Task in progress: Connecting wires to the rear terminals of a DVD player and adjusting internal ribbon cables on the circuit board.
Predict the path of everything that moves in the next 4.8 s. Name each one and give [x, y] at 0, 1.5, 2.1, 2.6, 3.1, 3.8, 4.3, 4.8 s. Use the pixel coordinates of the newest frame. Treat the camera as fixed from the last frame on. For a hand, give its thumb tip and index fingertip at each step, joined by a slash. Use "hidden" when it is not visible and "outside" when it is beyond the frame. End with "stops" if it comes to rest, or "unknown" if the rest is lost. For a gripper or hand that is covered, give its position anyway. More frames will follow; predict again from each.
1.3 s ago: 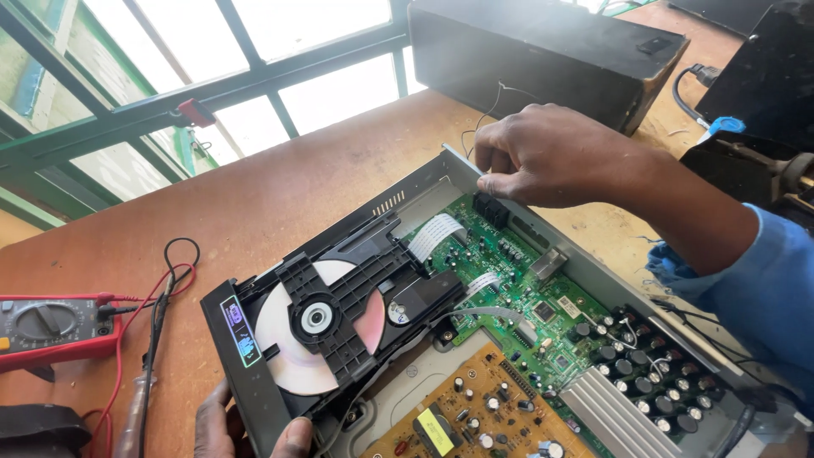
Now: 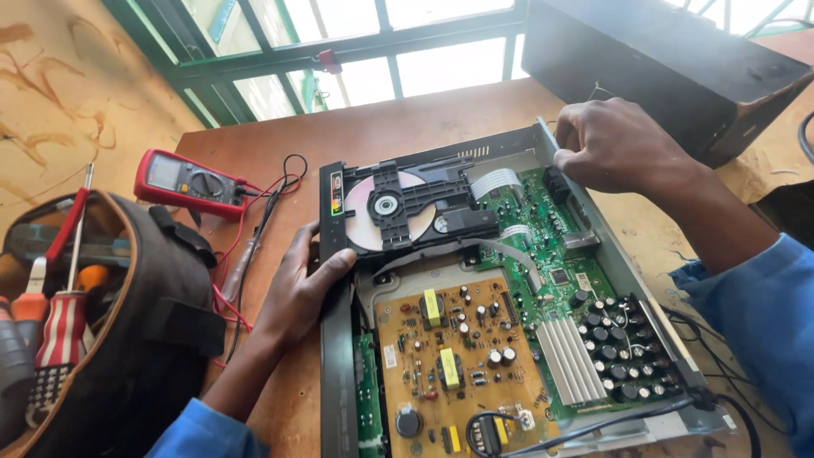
open DVD player: [490, 299] [486, 296] [490, 300] [473, 299] [474, 297] [451, 279] [433, 256] [424, 232]
left hand: [348, 254]/[342, 223] [332, 239]/[344, 231] [339, 244]/[348, 234] [336, 243]/[318, 219] [359, 261]/[310, 224] [346, 241]/[330, 222] [341, 179]/[326, 146] [326, 146]/[307, 116]
right hand: [559, 157]/[565, 157] [590, 202]/[581, 175] [586, 203]/[579, 174] [590, 205]/[579, 187] [590, 218]/[601, 212] [587, 223]/[582, 211] [559, 255]/[552, 233] [548, 296]/[552, 304]

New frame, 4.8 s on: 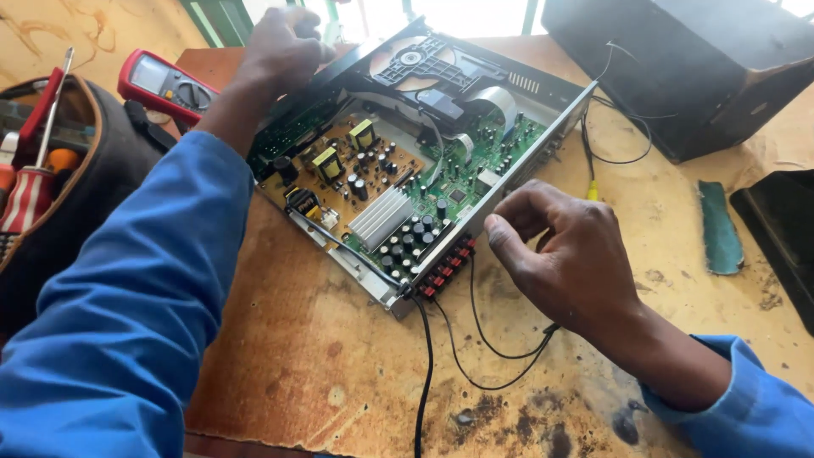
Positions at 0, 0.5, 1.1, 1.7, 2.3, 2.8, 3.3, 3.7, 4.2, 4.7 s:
open DVD player: [413, 165] [402, 160] [408, 150] [412, 151] [408, 148] [421, 154] [423, 155] [433, 157] [427, 160] [424, 160]
thin black speaker wire: [511, 355] [508, 378] [533, 373] [544, 378] [541, 374] [568, 365] [560, 364] [563, 366] [546, 365] [537, 368]
left hand: [330, 52]/[319, 20] [470, 274]/[459, 225] [478, 248]/[465, 225] [475, 242]/[466, 222] [481, 261]/[472, 258] [468, 240]/[454, 242] [467, 247]/[455, 228] [467, 245]/[456, 237] stops
right hand: [489, 223]/[493, 233] [477, 275]/[478, 273] [489, 252]/[486, 268] [491, 252]/[497, 276] [488, 263]/[490, 280] [492, 263]/[494, 279] [484, 269]/[487, 288] [477, 271]/[483, 281] [472, 271]/[479, 278] [466, 270]/[475, 283]

